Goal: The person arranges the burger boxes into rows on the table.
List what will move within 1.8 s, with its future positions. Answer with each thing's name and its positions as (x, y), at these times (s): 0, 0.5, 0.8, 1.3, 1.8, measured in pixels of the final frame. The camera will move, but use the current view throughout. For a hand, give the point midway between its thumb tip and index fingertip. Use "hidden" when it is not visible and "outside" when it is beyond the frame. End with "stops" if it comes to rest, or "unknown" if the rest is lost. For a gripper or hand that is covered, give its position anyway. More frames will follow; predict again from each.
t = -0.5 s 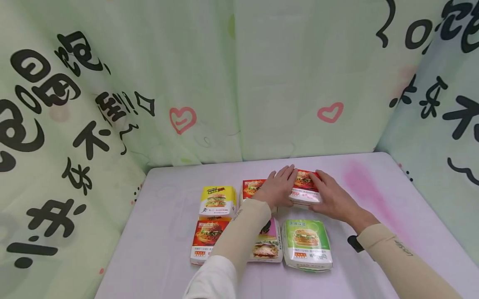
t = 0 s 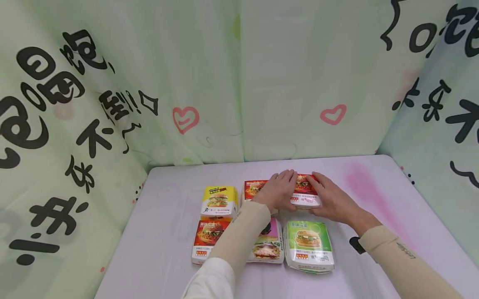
left hand: (303, 189) (304, 197) stops

